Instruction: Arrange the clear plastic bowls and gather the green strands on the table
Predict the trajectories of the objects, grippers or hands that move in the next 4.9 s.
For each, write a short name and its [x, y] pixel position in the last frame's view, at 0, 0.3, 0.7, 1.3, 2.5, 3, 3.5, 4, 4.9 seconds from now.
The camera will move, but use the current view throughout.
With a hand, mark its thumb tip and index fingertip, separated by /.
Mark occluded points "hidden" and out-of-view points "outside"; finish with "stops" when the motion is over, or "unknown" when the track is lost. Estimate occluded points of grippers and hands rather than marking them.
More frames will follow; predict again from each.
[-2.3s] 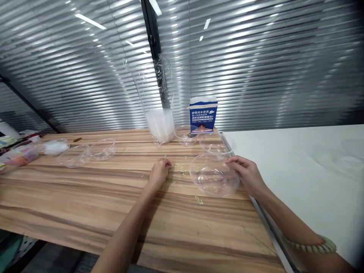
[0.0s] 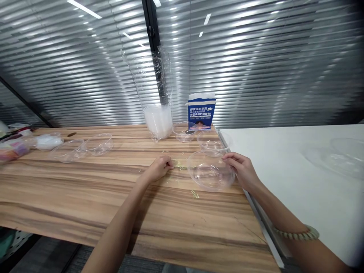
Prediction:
clear plastic bowl with pink bits: [211, 171] [211, 170] [211, 169] [210, 169] [214, 165] [235, 157] [249, 150] [245, 152] [241, 152]
left hand: [170, 167]/[171, 169] [170, 167]/[172, 169] [171, 165]/[172, 167] [205, 170]/[205, 172] [187, 158]/[187, 160] [197, 170]/[198, 171] [187, 161]/[186, 163] [194, 163]/[191, 165] [206, 158]/[205, 161]
right hand: [223, 159]/[223, 159] [223, 159]/[222, 159] [223, 158]/[222, 159] [222, 158]/[221, 159] [228, 155]/[227, 155] [256, 150]/[254, 148] [269, 148]/[271, 147] [269, 148]/[270, 146] [265, 148]/[264, 146]

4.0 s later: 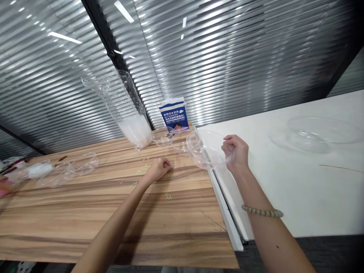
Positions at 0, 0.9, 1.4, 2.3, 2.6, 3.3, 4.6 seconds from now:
clear plastic bowl with pink bits: [209, 149] [205, 151] [204, 154] [206, 155] [205, 154] [203, 155] [209, 149]
left hand: [172, 167]/[170, 170] [183, 160]/[183, 163] [182, 161]/[183, 163] [179, 162]/[182, 161] unknown
right hand: [227, 142]/[227, 141] [224, 144]/[223, 141] [221, 145]/[220, 143] [222, 145]/[220, 143] [222, 145]/[220, 143] [219, 146]/[215, 144] [229, 143]/[225, 142]

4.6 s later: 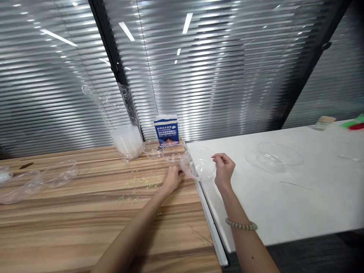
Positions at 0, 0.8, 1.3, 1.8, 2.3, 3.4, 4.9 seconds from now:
clear plastic bowl with pink bits: [200, 164] [188, 172] [186, 174] stops
left hand: [183, 173]/[188, 173] [170, 160]/[173, 162] [156, 179]/[157, 181] [151, 172]/[154, 173] [152, 171]/[155, 172] [165, 165]/[164, 167] [127, 182]/[131, 182]
right hand: [216, 160]/[213, 159] [204, 164]/[200, 163] [201, 165]/[197, 164] [200, 165]/[197, 165] [200, 166]/[197, 165] [199, 166]/[195, 166] [198, 169]/[196, 168]

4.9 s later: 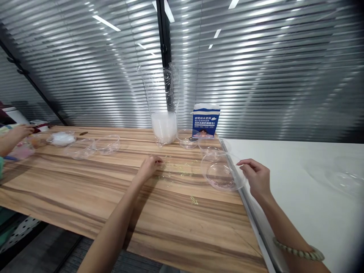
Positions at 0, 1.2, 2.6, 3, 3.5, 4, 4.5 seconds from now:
clear plastic bowl with pink bits: [223, 171] [222, 172] [221, 172] [222, 172] [222, 173] [213, 177] [211, 179]
left hand: [160, 163]/[163, 164] [164, 163]/[167, 164] [161, 165]/[165, 167] [162, 165]/[164, 167] [163, 164]/[163, 167] [196, 171]/[198, 175] [194, 169]/[194, 168]
right hand: [241, 167]/[238, 165] [240, 168]/[236, 166] [240, 168]/[236, 167] [240, 168]/[236, 166] [240, 168]/[235, 166] [231, 170]/[227, 171] [229, 171]/[225, 173]

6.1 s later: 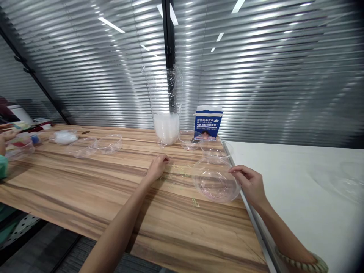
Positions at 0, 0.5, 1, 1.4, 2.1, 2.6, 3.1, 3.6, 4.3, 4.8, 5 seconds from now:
left hand: [167, 161]/[170, 163] [166, 159]/[167, 161] [165, 159]/[165, 159] [165, 159]/[166, 160] [168, 161]/[170, 161] [180, 155]/[181, 155] [168, 158]/[170, 159] [164, 161]/[165, 162] [206, 172]/[209, 177] [171, 157]/[173, 159] [168, 154]/[170, 156]

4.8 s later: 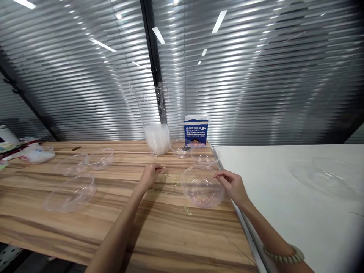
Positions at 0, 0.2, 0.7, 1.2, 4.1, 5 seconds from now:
empty clear plastic bowl: [71, 195] [71, 195] [71, 195] [71, 195] hidden [209, 172]
right hand: [218, 176]/[215, 179] [218, 176]/[215, 179] [218, 176]/[214, 178] [218, 175]/[214, 178] [212, 180]/[209, 179] [229, 166]/[214, 158]

